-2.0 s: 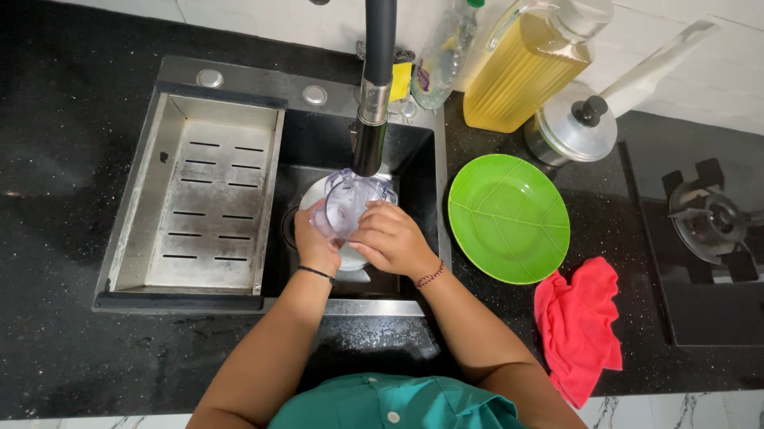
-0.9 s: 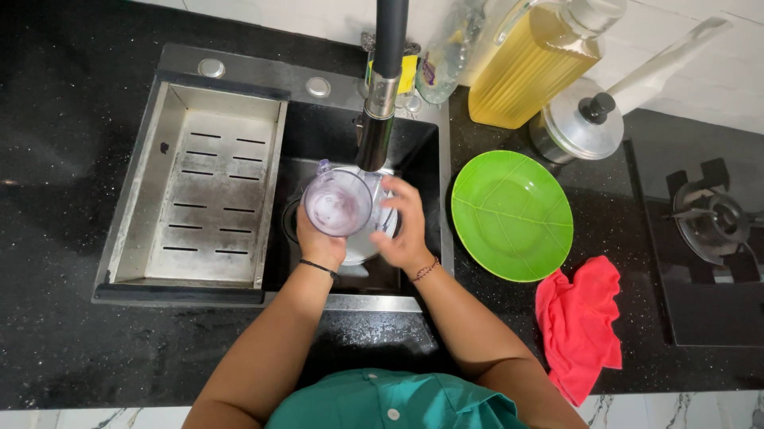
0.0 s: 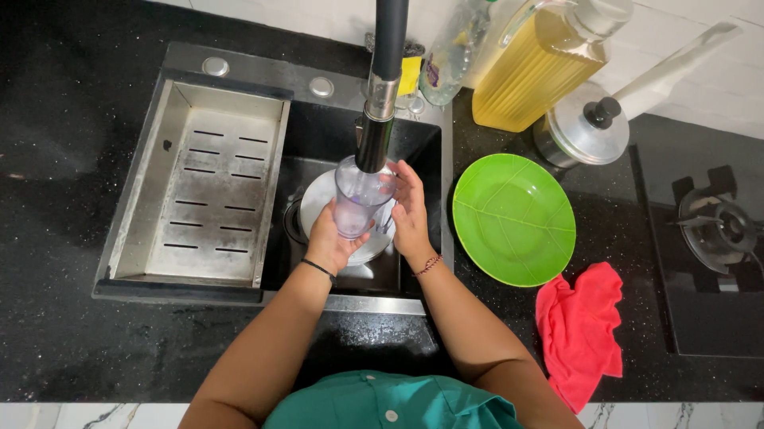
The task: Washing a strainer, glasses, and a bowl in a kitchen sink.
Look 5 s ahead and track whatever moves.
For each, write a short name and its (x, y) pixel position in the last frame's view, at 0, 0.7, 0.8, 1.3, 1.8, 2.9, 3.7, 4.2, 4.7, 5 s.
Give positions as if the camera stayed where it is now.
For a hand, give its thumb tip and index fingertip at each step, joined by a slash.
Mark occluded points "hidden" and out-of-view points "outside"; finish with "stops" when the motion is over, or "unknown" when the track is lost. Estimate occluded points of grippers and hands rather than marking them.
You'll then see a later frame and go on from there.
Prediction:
clear plastic mug with handle: (361, 195) (361, 193) (361, 192) (367, 189) (373, 184) (366, 181) (358, 193) (343, 202) (340, 199) (334, 194)
left hand: (332, 198)/(356, 200) (319, 192)/(348, 192) (315, 191)/(346, 189) (324, 191)/(345, 186) (315, 189)/(331, 175) (334, 194)/(326, 174) (312, 191)/(323, 183) (295, 201)/(313, 187) (290, 202)/(304, 185) (284, 202)/(290, 184)
right hand: (397, 206)/(397, 164) (371, 213)/(385, 189) (369, 212)/(385, 192) (373, 207)/(390, 197) (410, 181)/(407, 189) (406, 180)/(395, 194) (383, 196)/(388, 197) (351, 234)/(365, 222) (380, 220)/(394, 191) (377, 215)/(387, 191)

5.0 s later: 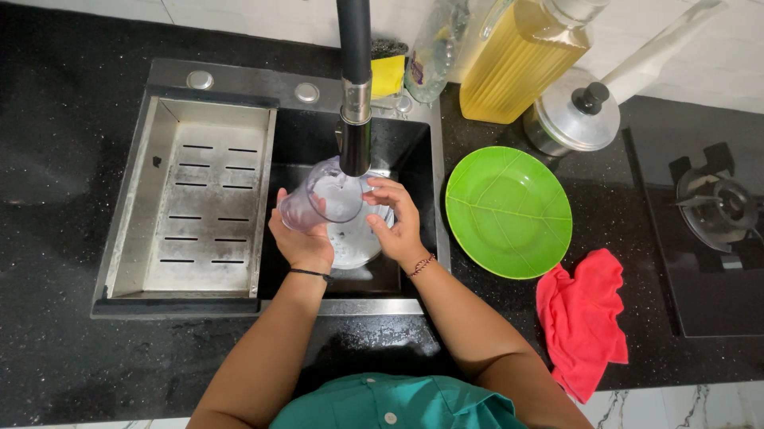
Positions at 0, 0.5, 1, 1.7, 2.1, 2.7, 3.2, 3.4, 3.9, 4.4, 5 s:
clear plastic mug with handle: (325, 197) (312, 201) (327, 208) (330, 197) (337, 202) (336, 197) (341, 195) (341, 195) (359, 186) (355, 189) (350, 185)
left hand: (275, 209)/(280, 190) (271, 212)/(285, 190) (288, 206)/(305, 193) (306, 198)/(320, 187) (300, 201)/(324, 190) (300, 201)/(323, 190) (298, 200)/(325, 190) (289, 198)/(317, 189) (309, 196)/(321, 180) (309, 197)/(312, 184) (301, 194)/(305, 182)
right hand: (367, 216)/(376, 190) (366, 217)/(372, 193) (368, 215)/(373, 193) (373, 212)/(381, 190) (373, 213)/(381, 191) (373, 212)/(380, 191) (362, 217)/(373, 186) (358, 210)/(363, 201) (401, 175)/(392, 187) (396, 177)/(387, 188) (392, 178)/(382, 185)

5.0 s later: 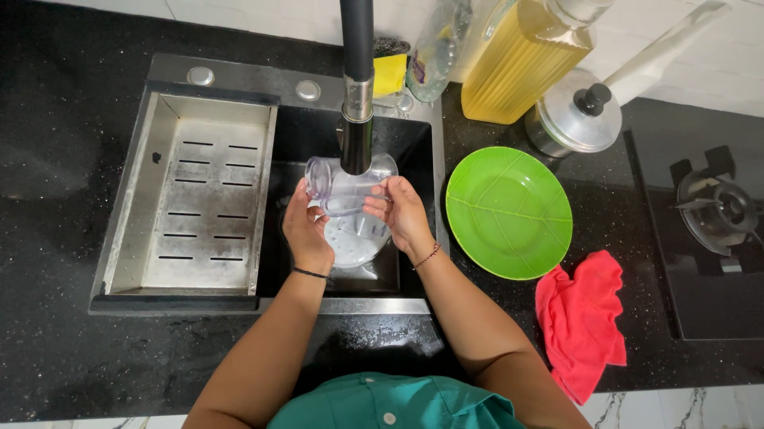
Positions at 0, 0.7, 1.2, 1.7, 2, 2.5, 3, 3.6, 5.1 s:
clear plastic mug with handle: (351, 185) (335, 194) (337, 198) (339, 198) (341, 200) (344, 206) (341, 203) (342, 196) (361, 185)
left hand: (302, 193)/(306, 180) (286, 198)/(315, 192) (291, 201)/(316, 192) (303, 198)/(326, 192) (308, 196)/(332, 191) (299, 201)/(318, 189) (297, 202)/(317, 191) (297, 200)/(320, 189) (315, 197)/(329, 193)
right hand: (393, 178)/(383, 185) (348, 222)/(349, 210) (343, 236)/(341, 223) (367, 209)/(371, 199) (375, 202)/(371, 201) (380, 200)/(365, 203) (375, 196)/(361, 191) (372, 193)/(362, 183) (402, 175)/(388, 186)

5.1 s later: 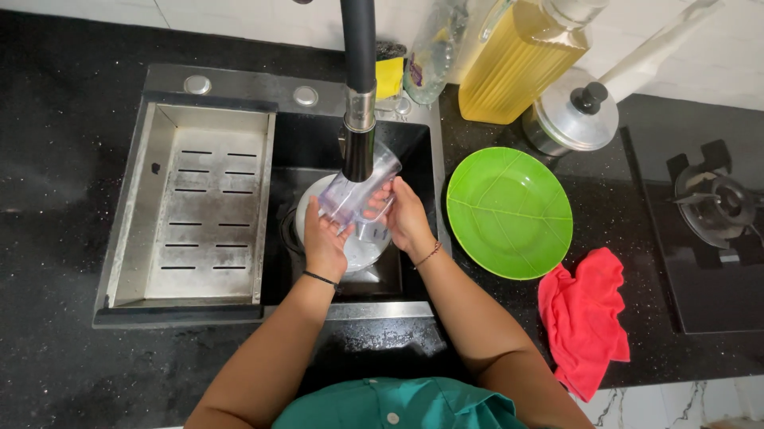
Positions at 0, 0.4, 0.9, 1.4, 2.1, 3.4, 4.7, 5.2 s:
clear plastic mug with handle: (358, 187) (364, 182) (346, 196) (329, 189) (359, 198) (329, 185) (370, 191) (383, 208)
left hand: (312, 201)/(326, 196) (349, 205)/(335, 184) (301, 204)/(318, 199) (293, 207)/(321, 197) (329, 208)/(318, 194) (299, 204)/(320, 200) (329, 197)/(337, 195) (313, 202)/(288, 179)
right hand: (399, 177)/(386, 189) (375, 193)/(370, 192) (370, 195)/(378, 169) (336, 188)/(341, 152) (393, 195)/(386, 189) (342, 176)/(337, 159) (403, 173)/(399, 164) (432, 205)/(423, 202)

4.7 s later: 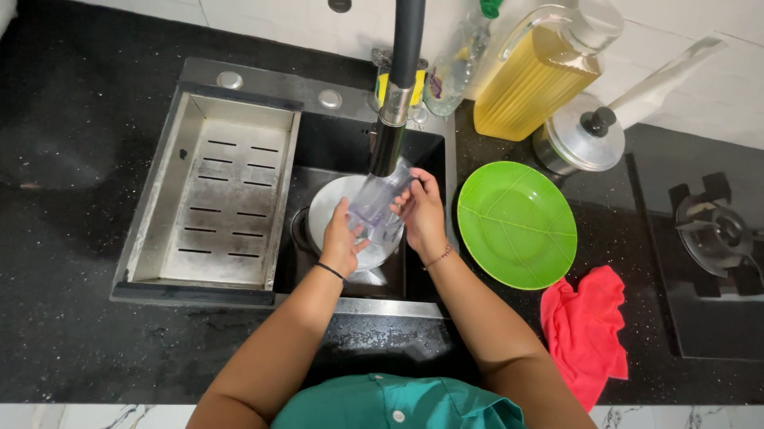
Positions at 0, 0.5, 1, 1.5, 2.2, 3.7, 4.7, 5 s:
clear plastic mug with handle: (382, 197) (395, 211) (360, 241) (234, 194) (221, 125) (219, 135) stops
left hand: (342, 200)/(349, 200) (331, 201)/(308, 178) (363, 290)/(310, 236) (249, 206)/(204, 152) (228, 126)/(220, 82) (307, 217)/(304, 190) (350, 209)/(363, 192) (366, 200)/(379, 183)
right hand: (414, 181)/(411, 173) (441, 212)/(433, 208) (405, 243)/(400, 241) (395, 237)/(395, 224) (386, 238)/(383, 227) (401, 193)/(399, 194) (380, 230)/(389, 217) (384, 230)/(395, 237)

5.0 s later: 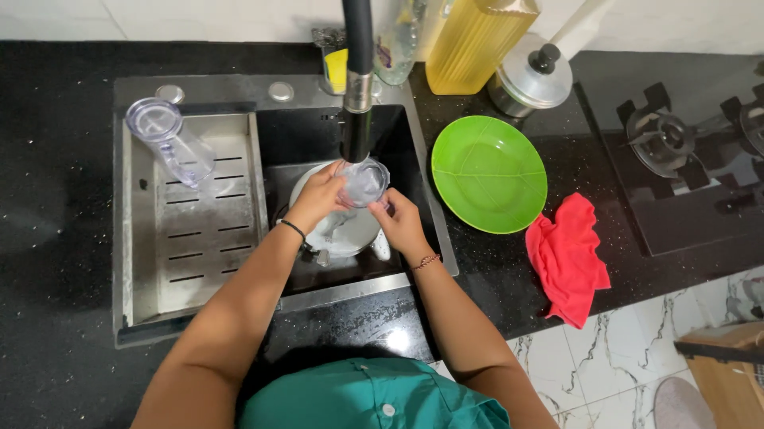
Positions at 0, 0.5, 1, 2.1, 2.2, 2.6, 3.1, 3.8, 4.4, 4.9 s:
clear plastic mug with handle: (363, 185) (356, 189) (355, 191) (352, 171) (356, 171) (352, 190) (331, 196) (317, 179) (345, 171) (337, 187)
left hand: (344, 179)/(352, 159) (327, 176)/(338, 171) (324, 183)/(337, 168) (316, 181)/(323, 156) (324, 185)/(332, 163) (324, 180)/(335, 175) (316, 173)/(324, 173) (313, 176)/(304, 157) (324, 183)/(327, 152) (312, 181)/(321, 162)
right hand: (370, 205)/(381, 209) (370, 207)/(380, 208) (367, 214)/(378, 212) (371, 168)/(365, 179) (387, 162)/(376, 182) (399, 168)/(392, 196) (364, 173)/(355, 199) (342, 162)/(331, 188) (375, 177)/(368, 189) (371, 184)/(372, 207)

